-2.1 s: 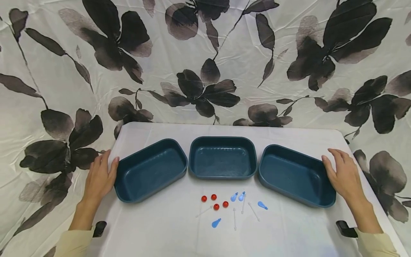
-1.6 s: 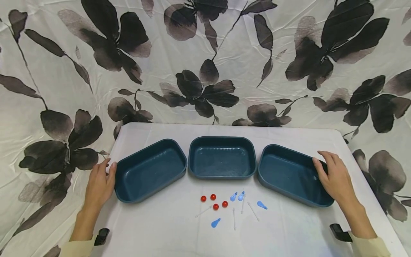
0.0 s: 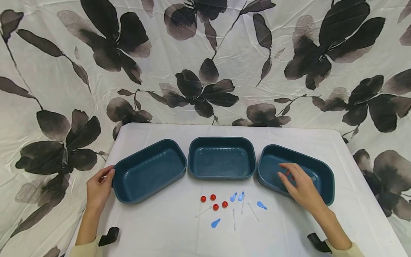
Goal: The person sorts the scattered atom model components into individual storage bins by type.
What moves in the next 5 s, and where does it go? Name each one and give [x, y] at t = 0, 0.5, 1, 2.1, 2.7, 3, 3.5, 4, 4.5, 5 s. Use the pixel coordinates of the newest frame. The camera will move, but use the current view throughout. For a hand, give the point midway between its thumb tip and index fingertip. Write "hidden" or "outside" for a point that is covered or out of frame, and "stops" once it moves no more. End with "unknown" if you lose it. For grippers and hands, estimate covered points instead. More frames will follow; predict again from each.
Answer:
blue teardrop-shaped model piece: [261, 205] [261, 205] [261, 205] [260, 204] [258, 204] [255, 202] [249, 191] [241, 184] [233, 175] [222, 167]
right hand: [273, 171] [262, 179] [253, 189] [250, 203] [250, 204] [248, 200] [243, 191] [234, 184] [226, 176] [215, 168]

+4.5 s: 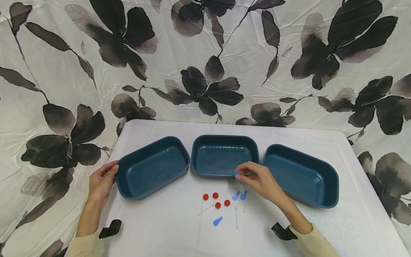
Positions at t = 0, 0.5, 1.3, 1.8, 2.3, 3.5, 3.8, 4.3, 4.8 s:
blue teardrop-shaped model piece: [237, 174] [225, 166] [207, 153] [194, 149] [182, 148] [162, 165] [164, 169] [165, 172] [168, 172]
right hand: [230, 175] [219, 167] [200, 154] [188, 149] [176, 148] [156, 163] [157, 168] [160, 170] [160, 165]

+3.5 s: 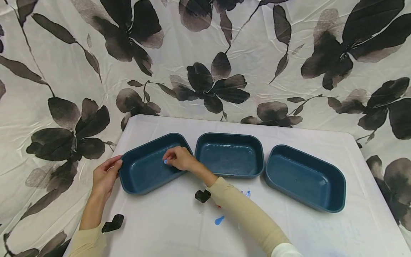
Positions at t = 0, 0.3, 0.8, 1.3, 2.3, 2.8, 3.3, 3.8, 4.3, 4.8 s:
blue teardrop-shaped model piece: [166, 162] [167, 166] [168, 169] stops
right hand: [160, 160] [161, 165] [163, 167] [163, 162] [176, 158] [189, 160] [205, 166] [220, 172] [232, 180] [239, 187]

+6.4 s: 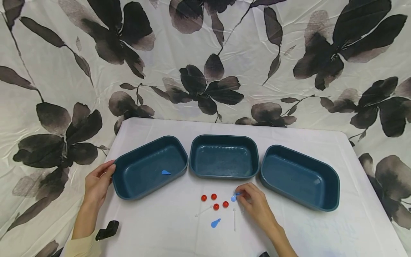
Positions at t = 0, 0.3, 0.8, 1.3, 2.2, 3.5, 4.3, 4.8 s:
blue teardrop-shaped model piece: [238, 194] [234, 191] [228, 190] [218, 185] [202, 174] [179, 159] [173, 157] [168, 158]
right hand: [230, 193] [228, 191] [221, 191] [211, 184] [195, 171] [173, 159] [167, 155] [161, 157]

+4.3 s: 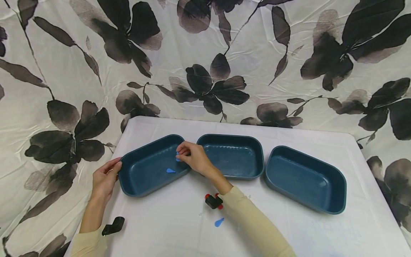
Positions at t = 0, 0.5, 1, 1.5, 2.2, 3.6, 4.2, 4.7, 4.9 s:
right hand: [172, 154] [166, 156] [166, 157] [168, 160] [165, 159] [180, 163] [194, 167] [207, 172] [211, 176]

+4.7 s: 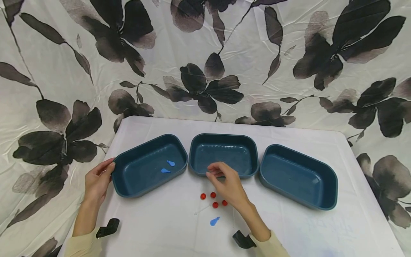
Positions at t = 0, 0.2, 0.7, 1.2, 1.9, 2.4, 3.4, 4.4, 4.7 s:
blue teardrop-shaped model piece: [235, 194] [235, 194] [235, 194] [235, 194] [235, 194] [232, 196] [231, 196] [222, 188] [217, 182]
right hand: [202, 172] [206, 175] [216, 182] [223, 189] [227, 193] [226, 195] [225, 196] [216, 189] [211, 183]

